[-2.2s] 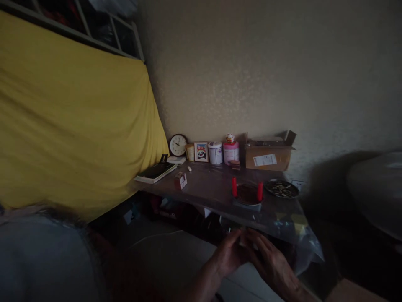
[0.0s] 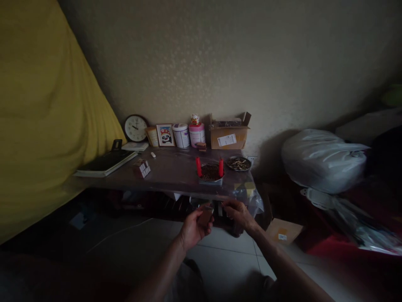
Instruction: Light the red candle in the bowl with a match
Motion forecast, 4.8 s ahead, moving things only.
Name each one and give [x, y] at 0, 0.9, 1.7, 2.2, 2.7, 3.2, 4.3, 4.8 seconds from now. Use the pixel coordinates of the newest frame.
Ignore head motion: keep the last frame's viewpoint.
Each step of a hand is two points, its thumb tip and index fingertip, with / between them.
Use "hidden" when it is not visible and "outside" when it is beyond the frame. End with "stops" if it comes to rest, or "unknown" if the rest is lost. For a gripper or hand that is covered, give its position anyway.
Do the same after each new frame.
small matchbox: [205, 217] [203, 218] [203, 216] [207, 218] [207, 212] [207, 212] [207, 205] [209, 207]
wooden match: [220, 202] [217, 203] hidden hidden hidden [218, 201] [232, 194] [232, 197]
left hand: [204, 211]/[209, 204] [203, 208]/[207, 206] [202, 208]/[204, 214] [206, 210]/[209, 207] [210, 213]/[212, 209] [209, 213]/[210, 209] [210, 201]/[211, 199] [208, 206]/[208, 204]
right hand: [225, 208]/[222, 208] [219, 208]/[220, 208] [209, 225]/[206, 215] [209, 218]/[210, 214] [215, 210]/[215, 208] [223, 203]/[222, 204] [236, 201]/[230, 195] [236, 198]/[233, 197]

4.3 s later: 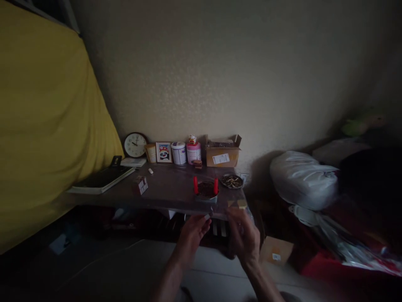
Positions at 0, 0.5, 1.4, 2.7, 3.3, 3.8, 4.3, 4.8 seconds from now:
small matchbox: [203, 221] [205, 223] [196, 221] [193, 228] stops
wooden match: [225, 211] [225, 213] [233, 208] [232, 195] [224, 186] [222, 179] stops
left hand: [206, 217]/[207, 215] [204, 222]/[204, 220] [196, 219]/[196, 220] [193, 226]/[192, 224] stops
right hand: [228, 216]/[223, 211] [229, 215]/[226, 214] [240, 209]/[237, 210] [237, 197]/[234, 197] [230, 188]/[229, 188] [227, 180]/[227, 181] [225, 179]/[225, 179] [223, 179]/[223, 179]

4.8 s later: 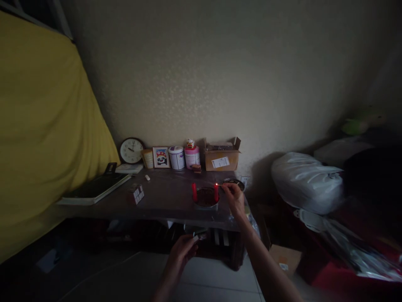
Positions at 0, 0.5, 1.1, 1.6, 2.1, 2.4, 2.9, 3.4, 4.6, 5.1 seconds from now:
small matchbox: [194, 239] [194, 239] [194, 239] [194, 240] [196, 240] [197, 244] [196, 247] [205, 254] [206, 258] [206, 258]
wooden match: [220, 185] [219, 185] [219, 185] [232, 180] [246, 191] [235, 192] [235, 185] hidden hidden hidden
left hand: [194, 238]/[193, 237] [194, 238]/[193, 237] [193, 238]/[193, 237] [193, 238]/[192, 237] [195, 240]/[195, 239] [195, 242]/[195, 241] [195, 243]/[193, 245] [206, 252]/[202, 251] [210, 259]/[208, 253] [203, 255]/[207, 251]
right hand: [224, 186]/[224, 186] [223, 185]/[223, 186] [224, 185]/[224, 185] [237, 180]/[235, 185] [250, 193]/[249, 195] [239, 192]/[239, 192] [235, 184]/[235, 183] [207, 264]/[205, 253] [211, 261]/[207, 259] [209, 261]/[208, 261]

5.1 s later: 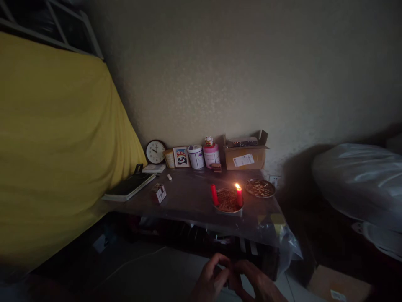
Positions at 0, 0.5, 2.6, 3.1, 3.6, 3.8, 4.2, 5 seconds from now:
small matchbox: [231, 275] [231, 276] hidden hidden [231, 263] [227, 267] stops

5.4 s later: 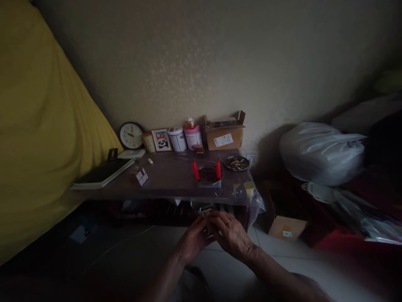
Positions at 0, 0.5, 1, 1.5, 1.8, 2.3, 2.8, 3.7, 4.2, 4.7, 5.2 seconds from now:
small matchbox: [209, 226] [208, 232] [210, 231] [210, 238] [211, 238] [210, 239] [210, 235] [203, 219] [207, 224] [203, 223] [206, 216]
left hand: [205, 219]/[210, 213] [208, 222]/[215, 224] [207, 228]/[214, 217] [212, 229]/[219, 222] [213, 232]/[222, 227] [214, 231]/[222, 227] [215, 228]/[221, 223] [199, 217]/[203, 213] [206, 215]/[209, 217] [203, 220]/[209, 212] [206, 215]/[208, 211]
right hand: [212, 229]/[208, 222] [217, 222]/[214, 228] [219, 218]/[215, 221] [219, 228]/[215, 231] [218, 230]/[213, 231] [219, 228]/[216, 233] [219, 226]/[216, 229] [218, 219]/[214, 222] [214, 225]/[210, 228] [213, 217]/[212, 220] [216, 212]/[213, 212]

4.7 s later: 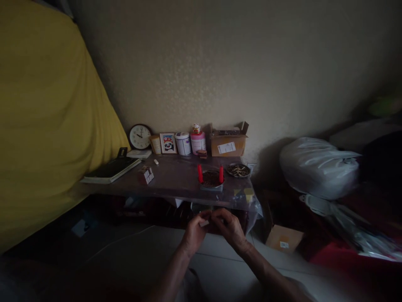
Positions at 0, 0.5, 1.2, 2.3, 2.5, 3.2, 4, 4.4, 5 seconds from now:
small matchbox: [205, 221] [208, 215] [207, 213] [206, 213] [207, 212] [207, 213] [206, 215] [209, 214] [211, 213]
wooden match: hidden [214, 211] [216, 205] [215, 207] [215, 207] [235, 195] [235, 193] [232, 187] [227, 173]
right hand: [214, 217]/[213, 219] [217, 212]/[214, 213] [222, 210]/[218, 207] [222, 210]/[220, 209] [222, 211]/[217, 211] [241, 196]/[239, 199] [241, 195]/[240, 196] [238, 188]/[236, 190] [232, 174]/[231, 175]

